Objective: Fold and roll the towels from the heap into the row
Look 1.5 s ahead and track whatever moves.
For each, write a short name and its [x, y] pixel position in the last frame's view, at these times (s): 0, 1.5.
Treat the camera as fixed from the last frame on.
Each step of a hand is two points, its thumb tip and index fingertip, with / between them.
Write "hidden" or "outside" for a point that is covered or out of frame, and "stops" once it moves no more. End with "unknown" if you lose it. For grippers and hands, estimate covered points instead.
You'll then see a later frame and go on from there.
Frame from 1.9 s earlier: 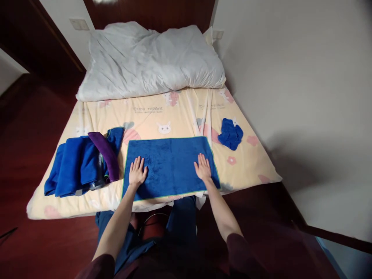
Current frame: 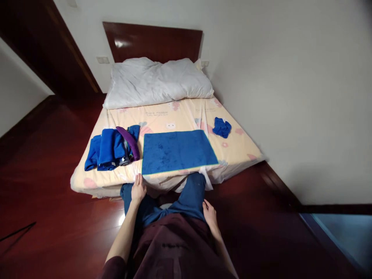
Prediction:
right hand: [203, 202]/[201, 199] [183, 168]/[184, 168]

